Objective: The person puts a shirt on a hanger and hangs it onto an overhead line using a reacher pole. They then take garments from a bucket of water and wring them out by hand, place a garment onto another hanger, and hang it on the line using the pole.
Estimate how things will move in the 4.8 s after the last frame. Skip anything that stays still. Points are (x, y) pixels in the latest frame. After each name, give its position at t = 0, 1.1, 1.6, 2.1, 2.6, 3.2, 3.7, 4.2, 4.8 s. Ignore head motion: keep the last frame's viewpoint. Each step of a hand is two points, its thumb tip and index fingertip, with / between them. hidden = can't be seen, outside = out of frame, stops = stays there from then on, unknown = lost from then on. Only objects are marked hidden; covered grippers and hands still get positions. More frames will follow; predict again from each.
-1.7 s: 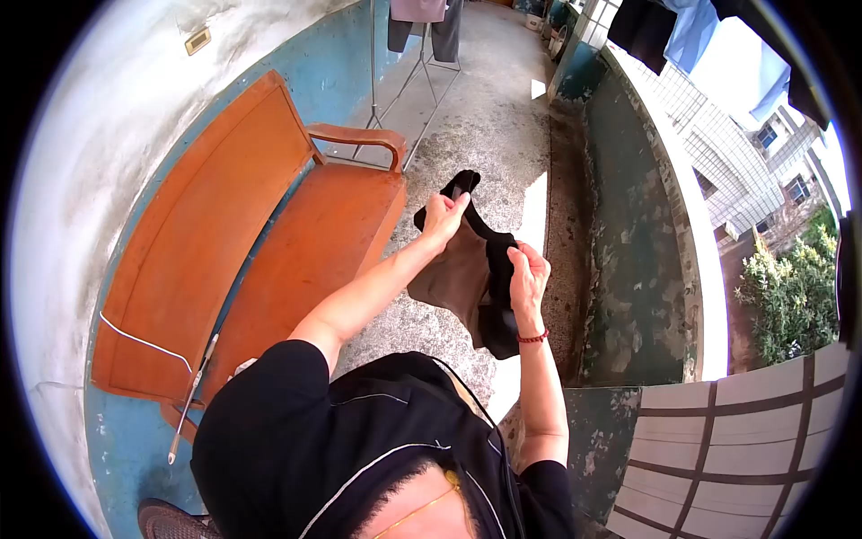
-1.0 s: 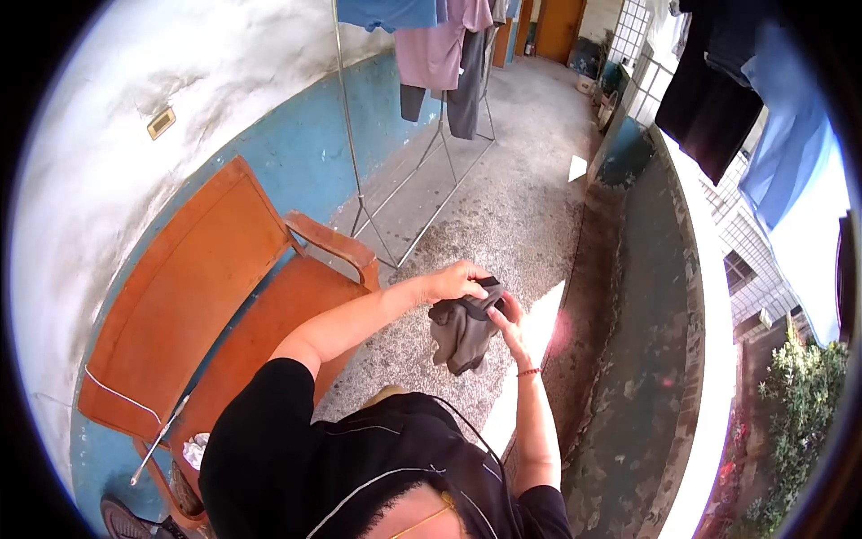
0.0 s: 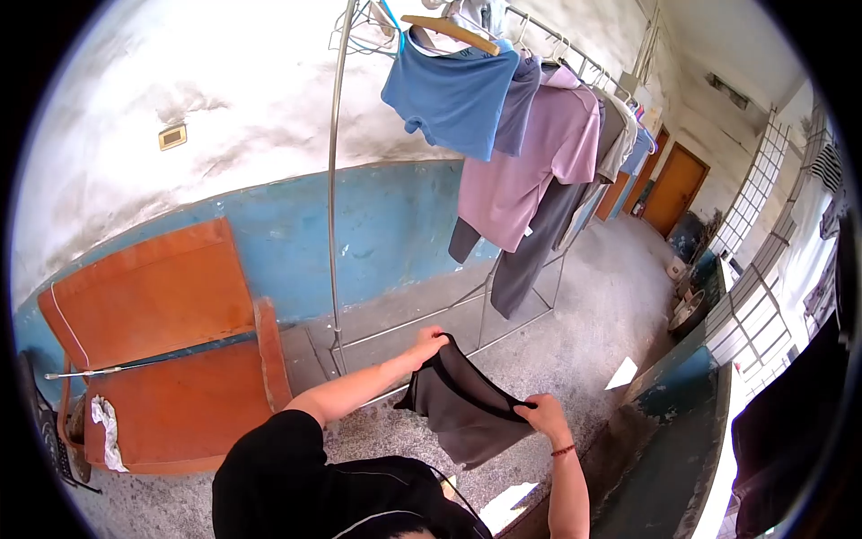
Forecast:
gray T-shirt with black sleeves: (465, 411) (594, 299) (611, 263) (616, 252) (621, 257) (620, 256) (623, 258) (623, 257) (625, 248)
light blue boxer shorts on a hanger: (638, 148) (638, 148) (638, 148) (617, 145) (605, 134) (591, 137) stops
left hand: (446, 341)/(446, 339) (587, 270)/(588, 271) (609, 255)/(609, 255) (611, 243)/(608, 242) (615, 245)/(613, 244) (613, 245)/(611, 245) (616, 246)/(614, 245) (615, 244)/(613, 244) (618, 235)/(616, 235)
right hand: (518, 411)/(525, 408) (617, 292)/(615, 292) (656, 182)/(654, 182) (642, 139)/(645, 136) (634, 131)/(632, 132) (647, 141)/(646, 140) (639, 135)/(637, 134) (647, 132)/(646, 131) (649, 135)/(648, 135)

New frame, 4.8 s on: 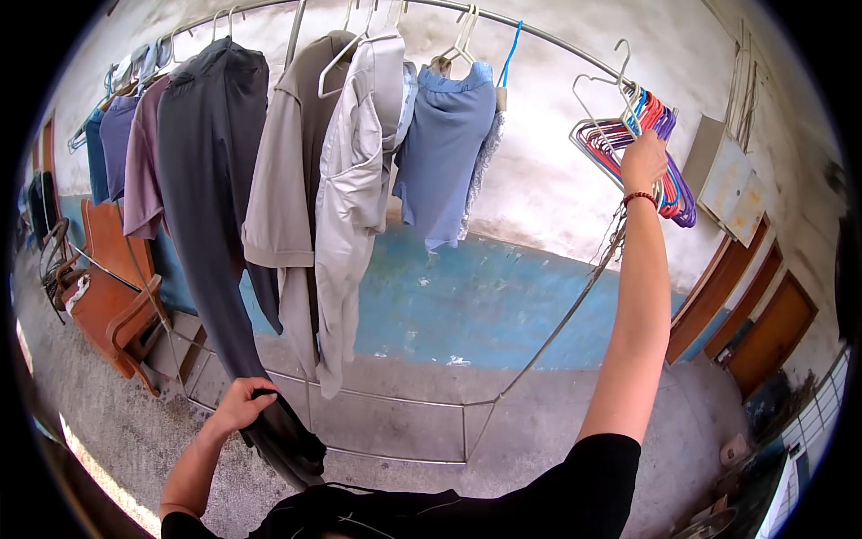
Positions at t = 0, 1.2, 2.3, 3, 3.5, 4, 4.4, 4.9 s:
gray T-shirt with black sleeves: (285, 439) (187, 410) (101, 418) (58, 341) hidden (39, 274) (38, 283) (31, 262)
white plastic hanger: (613, 105) (199, 356) (99, 383) (63, 309) hidden (36, 232) (37, 247) hidden
left hand: (275, 397)/(277, 395) (143, 337)/(143, 327) (81, 405)/(80, 401) (36, 351)/(39, 356) (50, 365)/(54, 370) (38, 336)/(41, 339) unknown
right hand: (645, 141)/(645, 142) (238, 379)/(245, 394) (87, 376)/(97, 376) (55, 300)/(61, 301) unknown

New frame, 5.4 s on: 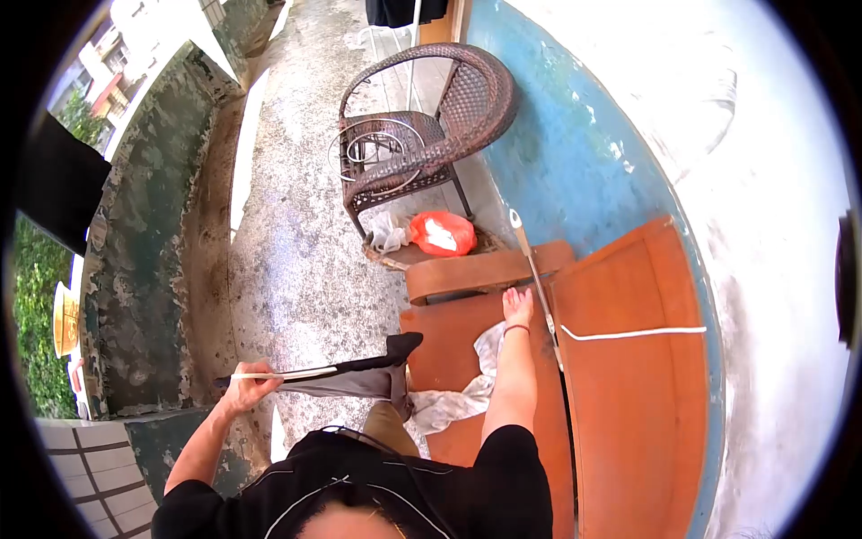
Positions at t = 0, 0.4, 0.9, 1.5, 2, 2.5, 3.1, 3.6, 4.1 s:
gray T-shirt with black sleeves: (343, 380) (322, 290) (335, 246) (283, 240) (203, 202) (155, 162) (135, 147) (148, 140) (108, 145)
white plastic hanger: (287, 376) (279, 316) (256, 242) (226, 213) (200, 147) (147, 87) (119, 47) (117, 43) hidden
metal reacher pole: (552, 330) (547, 317) (550, 327) (484, 253) (406, 324) (425, 223) (261, 97) (219, 106) (196, 85)
left hand: (279, 381)/(271, 383) (280, 323)/(267, 321) (247, 239)/(238, 243) (214, 210)/(210, 215) (193, 149)/(189, 155) (142, 84)/(143, 102) (119, 36)/(112, 63) (121, 23)/(117, 39) unknown
right hand: (530, 287)/(519, 289) (545, 284)/(541, 283) (544, 296)/(541, 300) (476, 226)/(477, 223) (359, 296)/(343, 292) (295, 258)/(317, 229) (305, 275)/(313, 297) (295, 272)/(302, 300) (251, 225)/(258, 245)

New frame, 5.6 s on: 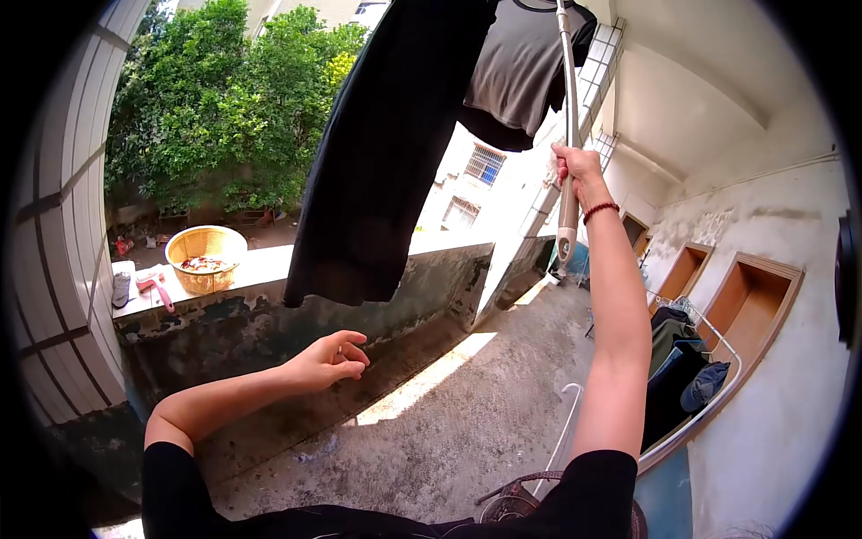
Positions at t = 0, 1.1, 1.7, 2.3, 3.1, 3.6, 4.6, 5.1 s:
gray T-shirt with black sleeves: (519, 67) (525, 149) hidden hidden hidden hidden hidden hidden
metal reacher pole: (571, 101) (561, 283) outside outside outside outside (648, 494) hidden
left hand: (362, 366)/(367, 339) (374, 401)/(378, 401) (551, 514)/(561, 521) outside outside (402, 503)/(397, 504) (533, 367)/(531, 369) (585, 328)/(585, 328)
right hand: (552, 143)/(559, 154) (508, 369)/(502, 378) outside outside unknown

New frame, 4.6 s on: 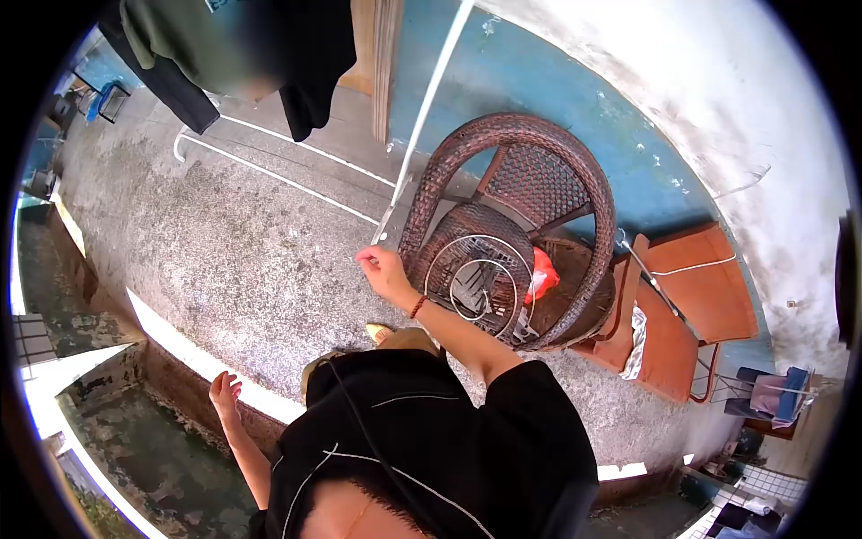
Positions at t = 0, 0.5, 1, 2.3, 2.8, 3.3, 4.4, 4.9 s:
left hand: (225, 373)/(227, 370) (98, 259)/(97, 253) (56, 217)/(54, 216) unknown
right hand: (365, 261)/(360, 258) (124, 232)/(124, 220) (96, 161)/(98, 149) unknown

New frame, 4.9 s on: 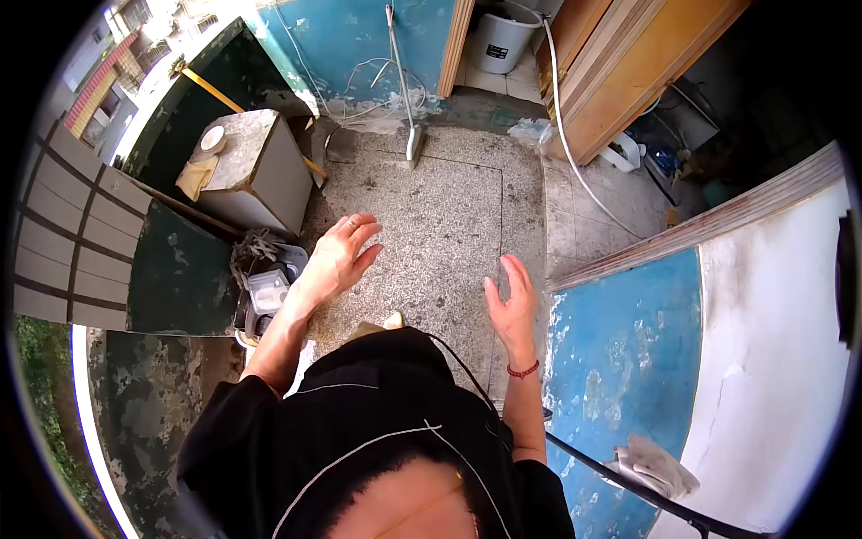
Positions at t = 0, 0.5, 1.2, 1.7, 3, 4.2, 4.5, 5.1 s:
small black garment: hidden (496, 5) (496, 5) (496, 5) outside outside outside outside
left hand: (378, 249)/(379, 228) (530, 90)/(532, 83) (516, 12)/(516, 8) outside (502, 4)/(501, 5) outside outside outside
right hand: (490, 282)/(505, 259) (573, 136)/(579, 131) (532, 27)/(534, 26) (520, 12)/(520, 13) outside outside outside outside

